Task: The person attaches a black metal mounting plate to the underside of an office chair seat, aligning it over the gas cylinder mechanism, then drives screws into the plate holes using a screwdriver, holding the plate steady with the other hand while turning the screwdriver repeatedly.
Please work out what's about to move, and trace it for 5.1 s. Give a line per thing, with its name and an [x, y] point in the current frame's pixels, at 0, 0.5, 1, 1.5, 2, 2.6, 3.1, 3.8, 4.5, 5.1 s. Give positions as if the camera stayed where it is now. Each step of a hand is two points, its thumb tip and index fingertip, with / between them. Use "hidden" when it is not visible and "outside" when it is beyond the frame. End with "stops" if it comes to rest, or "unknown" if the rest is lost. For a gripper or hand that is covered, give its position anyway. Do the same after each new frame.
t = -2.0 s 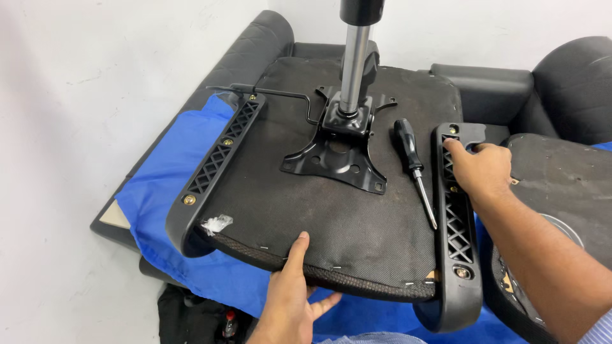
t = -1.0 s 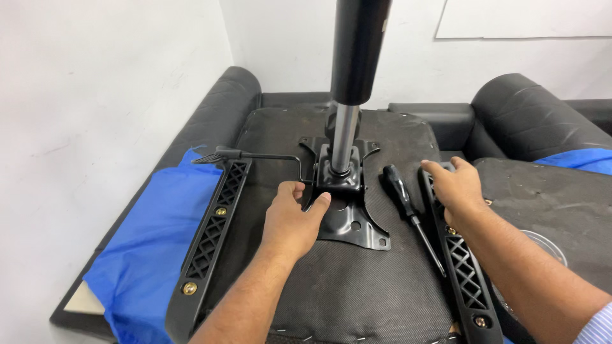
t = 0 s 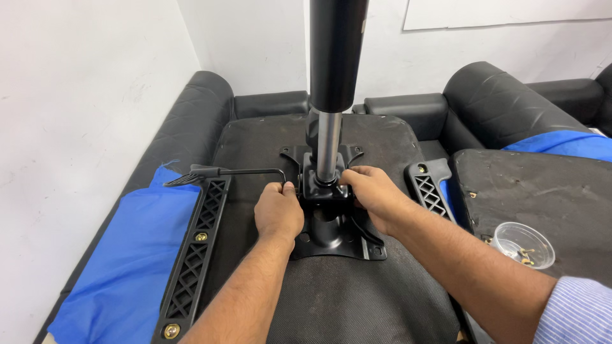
black wheeled chair base with gas cylinder and mounting plate: [331, 111] [326, 109] [325, 108] [320, 110] [317, 99] [325, 107] [310, 116] [175, 89] [39, 120] [45, 151]
left hand: [288, 184]/[290, 191] [285, 186]/[290, 189] [304, 210]/[284, 203] [295, 205]/[287, 212] [296, 202]/[287, 218] [302, 182]/[316, 219] [289, 195]/[281, 234] [171, 192]/[171, 239] [60, 210]/[69, 252] [66, 217]/[71, 259]
right hand: [341, 179]/[346, 176] [326, 175]/[351, 146] [331, 191]/[355, 165] [327, 208]/[333, 196] [326, 206]/[336, 190] [340, 182]/[321, 206] [324, 192]/[317, 214] [215, 189]/[201, 225] [110, 205]/[94, 233] [113, 216]/[95, 239]

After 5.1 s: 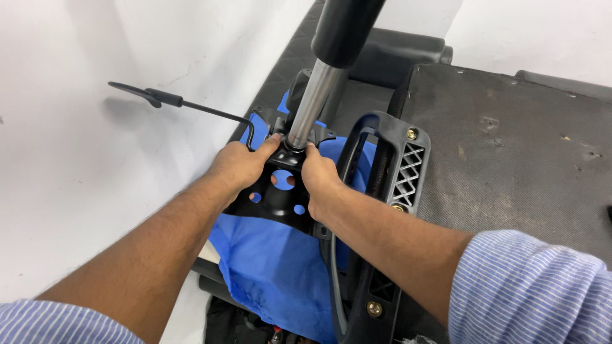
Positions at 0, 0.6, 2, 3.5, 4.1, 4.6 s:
black wheeled chair base with gas cylinder and mounting plate: [332, 64] [333, 106] [309, 117] [302, 134] [370, 157] [370, 157]
left hand: [280, 136]/[267, 176] [280, 157]/[256, 177] [280, 165]/[266, 196] [297, 190]/[295, 197] [397, 238]/[382, 223] [436, 268]/[390, 229]
right hand: [311, 146]/[288, 163] [304, 163]/[286, 172] [286, 95]/[341, 88] [300, 146]/[322, 124] [519, 203]/[514, 191] outside

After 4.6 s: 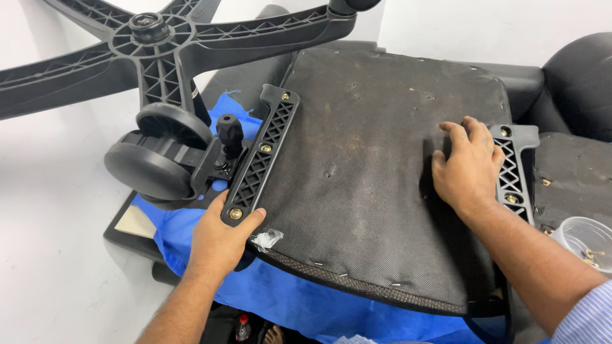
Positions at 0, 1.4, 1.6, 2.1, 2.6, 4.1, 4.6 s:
black-handled screwdriver: hidden [321, 192] [312, 174] [258, 185] [250, 190] [313, 166] [313, 163]
left hand: [262, 211]/[237, 192] [262, 229]/[217, 217] [260, 228]/[216, 217] [265, 226]/[222, 216] [256, 229]/[215, 220] [219, 238]/[217, 217] [246, 243]/[212, 217]
right hand: [437, 157]/[445, 127] [350, 196]/[341, 177] [341, 180]/[326, 175] [297, 193]/[276, 181] [279, 198]/[256, 190] [350, 137]/[348, 142] [350, 131]/[346, 137]

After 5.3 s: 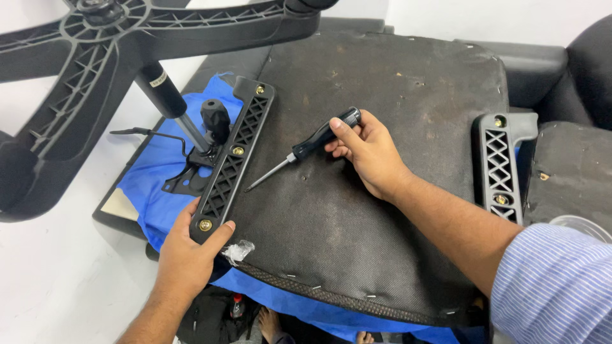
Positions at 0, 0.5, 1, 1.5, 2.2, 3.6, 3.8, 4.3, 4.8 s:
black-handled screwdriver: [301, 151] [307, 149] [242, 156] [148, 171] [254, 186] [131, 190] [140, 189] [125, 185] [140, 186]
left hand: [230, 225]/[206, 201] [235, 226]/[206, 202] [216, 212]/[189, 188] [222, 220]/[196, 193] [230, 226]/[199, 203] [226, 225]/[194, 202] [227, 224]/[195, 202] [220, 237]/[195, 186] [224, 236]/[193, 189]
right hand: [336, 121]/[335, 126] [340, 113]/[337, 122] [274, 154]/[263, 152] [200, 175]/[191, 156] [289, 159]/[285, 148] [116, 201]/[117, 155] [132, 186]/[124, 150] [81, 193]/[97, 157] [107, 176]/[121, 161]

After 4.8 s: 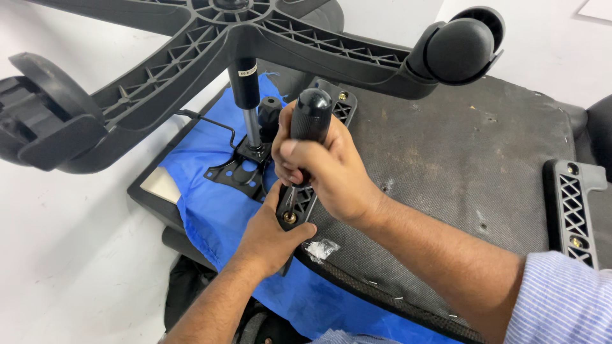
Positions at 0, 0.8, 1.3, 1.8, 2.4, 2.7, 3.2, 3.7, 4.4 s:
black-handled screwdriver: [301, 162] [298, 176] [300, 172] [305, 166] [312, 169] [308, 168] [310, 172] [303, 166] [315, 166]
left hand: [312, 232]/[278, 178] [319, 226]/[295, 182] [313, 225]/[284, 175] [314, 228]/[284, 177] [313, 228]/[283, 177] [313, 226]/[279, 178] [313, 228]/[283, 176] [313, 225]/[278, 176] [312, 229]/[274, 182]
right hand: [281, 145]/[285, 134] [319, 125]/[285, 178] [322, 99]/[278, 140] [333, 84]/[282, 146] [333, 95]/[302, 167] [343, 86]/[303, 136] [339, 103]/[295, 157] [322, 89]/[295, 128] [345, 80]/[300, 145]

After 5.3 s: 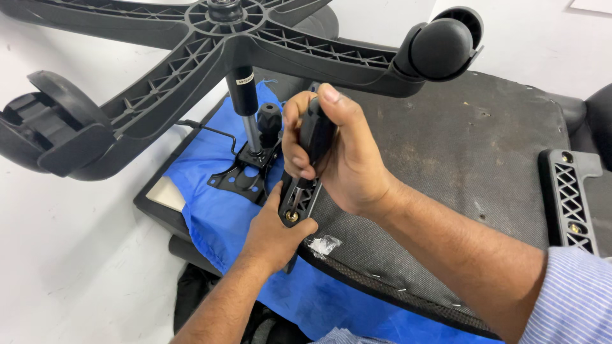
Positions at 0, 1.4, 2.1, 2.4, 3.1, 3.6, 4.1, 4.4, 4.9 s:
black-handled screwdriver: [309, 164] [297, 165] [300, 163] [293, 163] [283, 161] [281, 159] [291, 150] [301, 143] [286, 142]
left hand: [313, 226]/[276, 182] [322, 220]/[297, 183] [318, 226]/[283, 182] [321, 222]/[291, 182] [324, 220]/[300, 186] [315, 219]/[297, 200] [323, 218]/[307, 191] [315, 219]/[294, 194] [316, 214]/[308, 183]
right hand: [331, 87]/[292, 133] [298, 106]/[279, 157] [287, 88]/[278, 136] [289, 107]/[272, 146] [265, 106]/[266, 132] [274, 123]/[269, 158] [270, 132]/[271, 147] [286, 128]/[275, 151] [263, 119]/[262, 144]

